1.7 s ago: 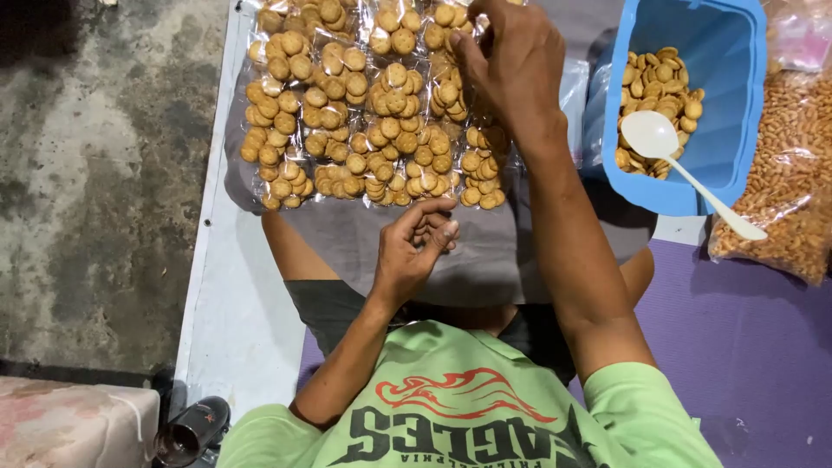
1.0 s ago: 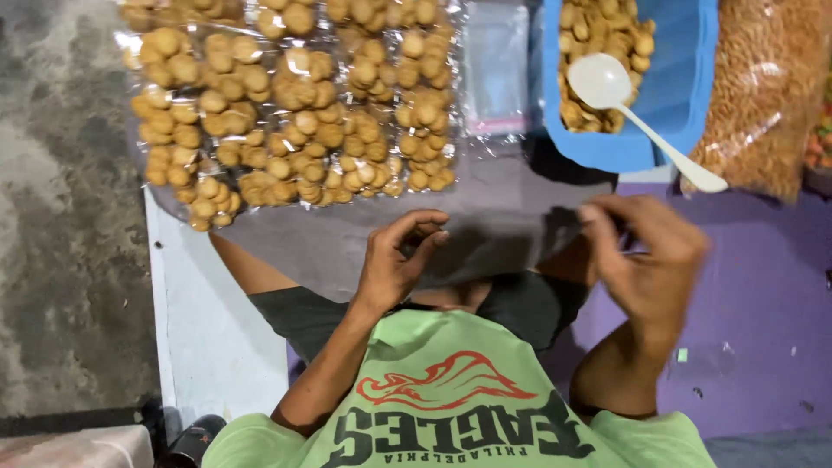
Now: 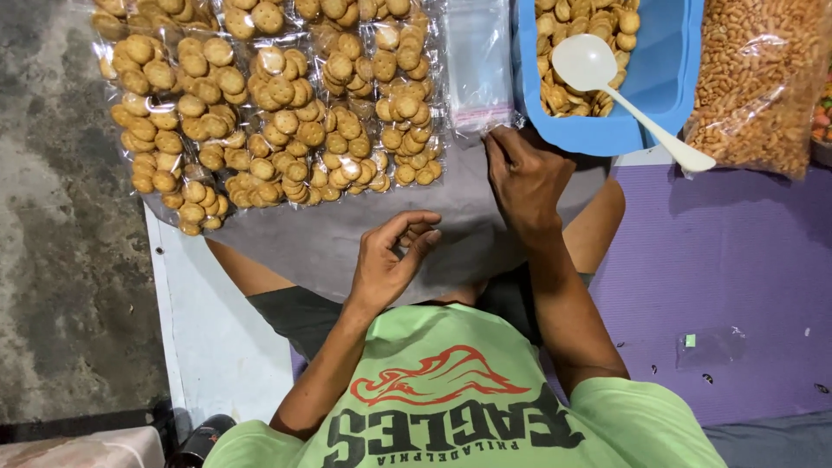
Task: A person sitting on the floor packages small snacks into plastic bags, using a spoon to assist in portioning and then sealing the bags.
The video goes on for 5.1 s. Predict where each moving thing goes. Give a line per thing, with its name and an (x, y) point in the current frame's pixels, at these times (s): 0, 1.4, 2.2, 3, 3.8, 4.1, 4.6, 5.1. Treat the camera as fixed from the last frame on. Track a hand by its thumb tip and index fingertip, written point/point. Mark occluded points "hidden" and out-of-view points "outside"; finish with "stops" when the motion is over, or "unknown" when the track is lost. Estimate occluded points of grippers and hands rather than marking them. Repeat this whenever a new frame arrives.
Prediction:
white plastic spoon: (616, 95) (616, 95) (616, 95) (616, 95) (624, 104) (664, 54) (633, 43) (660, 54)
small clear plastic snack bag: (478, 75) (458, 234) (438, 245) (455, 246) (444, 252) (439, 254) stops
left hand: (435, 234)/(439, 220) (458, 217)/(456, 222) (407, 186)/(471, 213) (455, 227)/(451, 219) (428, 237)/(431, 236) (422, 234)/(426, 229) stops
right hand: (488, 130)/(487, 135) (492, 202)/(507, 161) (481, 224)/(481, 225) (479, 201)/(488, 169) (648, 138)/(670, 128) (696, 112)/(688, 88) (642, 97)/(638, 85) (651, 129)/(645, 117)

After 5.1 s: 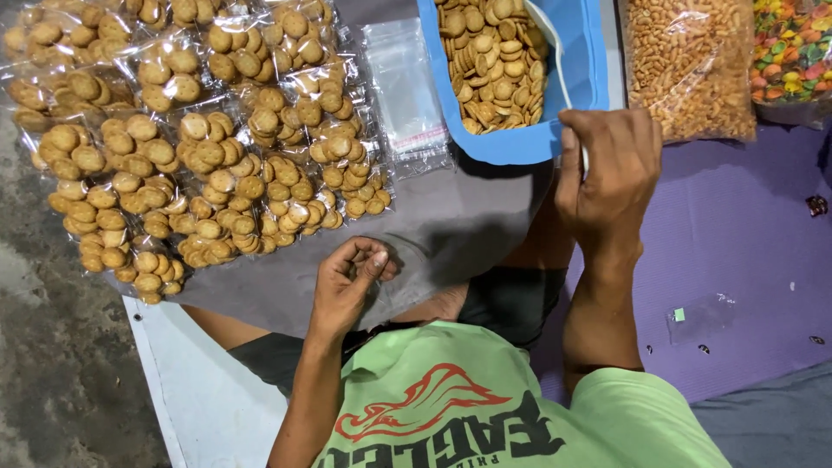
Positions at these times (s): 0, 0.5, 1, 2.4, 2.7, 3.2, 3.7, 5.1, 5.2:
white plastic spoon: (558, 55) (565, 84) (543, 102) (542, 106) (544, 98) (562, 104) (504, 160) (437, 205) (436, 203)
small clear plastic snack bag: (400, 276) (400, 274) (402, 271) (398, 260) (375, 230) (391, 228) (402, 226) (382, 241) (380, 241)
left hand: (383, 254)/(387, 255) (383, 260)/(386, 256) (384, 261)/(387, 260) (382, 254)/(387, 255) (358, 214)/(359, 212) (374, 222)/(368, 210) (388, 230)/(386, 211) (357, 224)/(377, 210) (355, 224)/(376, 203)
right hand: (565, 126)/(560, 115) (610, 134)/(598, 120) (605, 134)/(590, 130) (623, 130)/(609, 125) (636, 129)/(616, 120) (675, 133)/(656, 128) (635, 161)/(620, 162) (545, 208)/(535, 195) (547, 203)/(536, 194)

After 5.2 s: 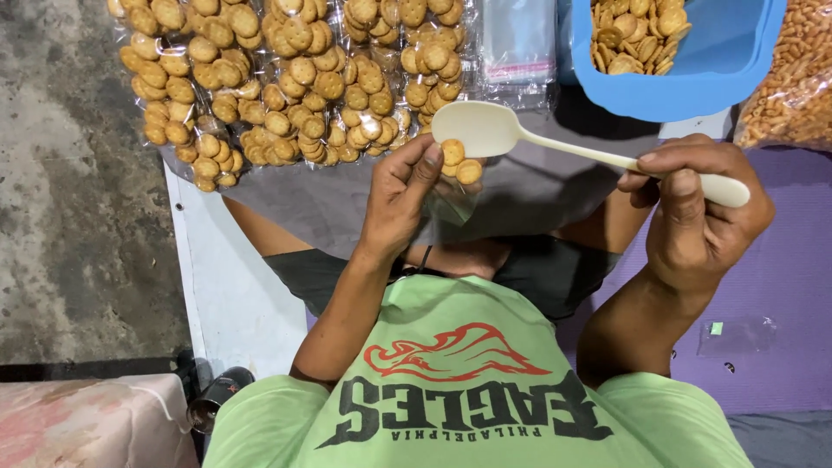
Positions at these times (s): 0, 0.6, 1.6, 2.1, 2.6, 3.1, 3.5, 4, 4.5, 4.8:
white plastic spoon: (549, 144) (602, 138) (710, 50) (694, 60) (675, 58) (695, 55) (702, 54) (669, 94) (604, 121) (601, 125)
small clear plastic snack bag: (456, 179) (435, 171) (454, 220) (452, 218) (446, 208) (458, 198) (457, 189) (459, 189) (454, 185) (452, 185)
left hand: (437, 154)/(459, 138) (432, 157)/(439, 141) (447, 170)/(473, 170) (452, 184)/(462, 185) (444, 179)/(451, 167) (451, 177)/(455, 164) (462, 195)/(455, 148) (460, 181)/(451, 133) stops
right hand: (676, 172)/(656, 161) (757, 161)/(724, 165) (794, 102)/(771, 90) (788, 112)/(762, 105) (766, 88)/(724, 92) (794, 91)/(771, 84) (804, 99)/(784, 89) (819, 125)/(790, 122) (753, 129)/(726, 128) (749, 133)/(715, 130)

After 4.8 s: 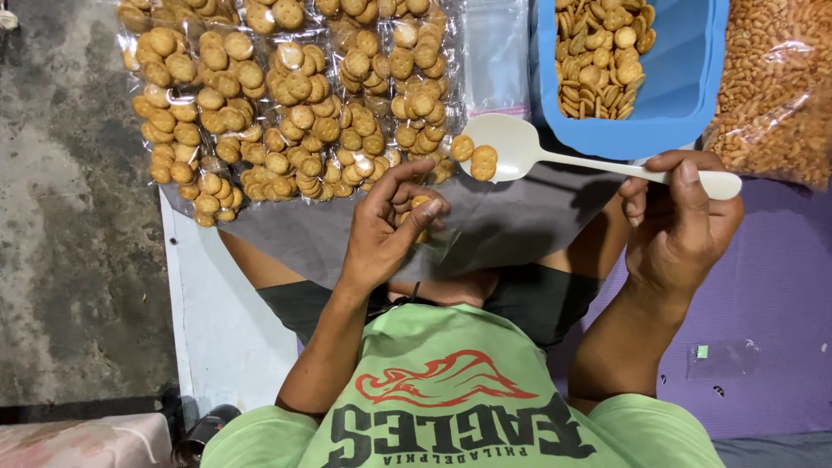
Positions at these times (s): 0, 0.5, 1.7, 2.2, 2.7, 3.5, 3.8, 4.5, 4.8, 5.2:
white plastic spoon: (564, 159) (552, 174) (551, 168) (585, 143) (599, 136) (604, 132) (604, 133) (626, 122) (624, 120) (632, 112)
small clear plastic snack bag: (433, 214) (436, 218) (439, 193) (423, 173) (421, 172) (421, 168) (418, 174) stops
left hand: (435, 208)/(430, 165) (432, 203)/(431, 166) (427, 190)/(433, 164) (389, 170)/(405, 156) (395, 176)/(415, 156) (415, 178)/(414, 163) (407, 172)/(408, 162) (421, 180)/(417, 168) (410, 171)/(420, 157) (420, 180)/(419, 175)
right hand: (690, 166)/(663, 163) (668, 173)/(645, 172) (668, 209)/(645, 196) (715, 210)/(693, 188) (728, 199)/(705, 181) (730, 197)/(705, 177) (726, 193)/(702, 176) (743, 187)/(717, 170) (744, 182)/(713, 165) (749, 182)/(720, 163)

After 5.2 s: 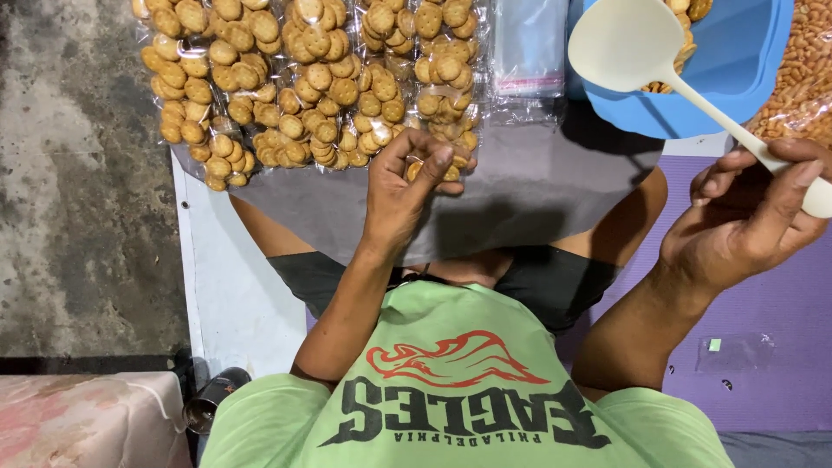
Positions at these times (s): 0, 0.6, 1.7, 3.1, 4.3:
white plastic spoon: (685, 91) (785, 58) (727, 33) (708, 68) (657, 146)
small clear plastic snack bag: (442, 156) (452, 167) (470, 179) (470, 184) (468, 208)
left hand: (446, 155)/(445, 150) (468, 185)/(467, 141) (481, 211)/(481, 148) (478, 213)/(480, 151) (486, 235)/(497, 168)
right hand: (814, 176)/(782, 153) (818, 137)/(816, 112) (756, 78)/(754, 63) (781, 94)/(772, 87) (808, 153)/(781, 148)

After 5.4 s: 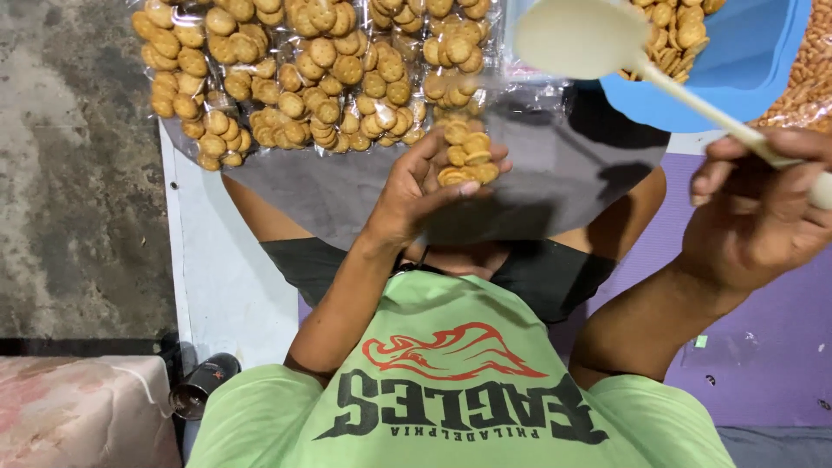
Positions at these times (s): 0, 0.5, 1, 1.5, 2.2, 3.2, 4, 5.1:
white plastic spoon: (663, 82) (777, 22) (765, 30) (712, 62) (711, 50) stops
small clear plastic snack bag: (465, 148) (474, 141) (480, 154) (466, 146) (453, 127) (458, 138) (460, 140) (477, 148)
left hand: (471, 193)/(476, 130) (489, 176)/(492, 126) (489, 188)/(497, 128) (458, 142)/(468, 126) (460, 147)/(463, 108) (444, 142)/(459, 110) (440, 125)/(458, 116) (457, 124)/(477, 117)
right hand: (813, 173)/(784, 138) outside/(810, 112) (815, 121)/(818, 93) (770, 95)/(785, 95) (518, 171)/(531, 154) (483, 131)/(485, 130) (490, 125)/(488, 127) (516, 136)/(520, 112)

